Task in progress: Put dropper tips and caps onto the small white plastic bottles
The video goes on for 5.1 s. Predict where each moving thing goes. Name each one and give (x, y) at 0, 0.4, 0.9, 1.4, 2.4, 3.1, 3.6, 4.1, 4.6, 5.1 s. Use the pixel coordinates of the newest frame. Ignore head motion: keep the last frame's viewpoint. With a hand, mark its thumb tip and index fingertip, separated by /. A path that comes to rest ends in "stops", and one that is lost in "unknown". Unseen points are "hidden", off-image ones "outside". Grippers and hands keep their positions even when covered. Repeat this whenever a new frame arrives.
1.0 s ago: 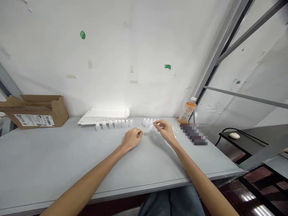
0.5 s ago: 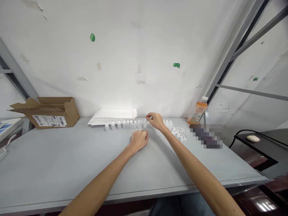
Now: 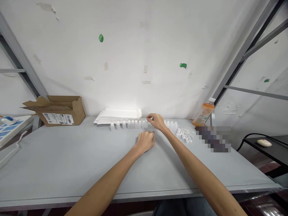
small white plastic bottle: (157, 124) (157, 124) (156, 123) (161, 133) (157, 137) (158, 139) (158, 138) (160, 137) (161, 139) (161, 135)
small white dropper tip: hidden hidden hidden hidden hidden hidden (186, 129) (164, 134) (165, 137) (164, 136)
left hand: (153, 137)/(152, 139) (153, 137)/(152, 139) (154, 138)/(153, 140) (164, 139)/(159, 130) (158, 138)/(159, 136) (158, 139)/(159, 136) (158, 139)/(160, 136) (161, 139)/(161, 134) (162, 140)/(163, 136) (160, 136)/(163, 133)
right hand: (149, 119)/(146, 120) (157, 114)/(156, 113) (156, 118)/(156, 119) (164, 128)/(164, 131) (192, 134)/(190, 133) (192, 133)/(191, 134) (188, 129)/(186, 129) (167, 134)/(164, 135) (166, 137)/(164, 137) (164, 138)/(162, 136)

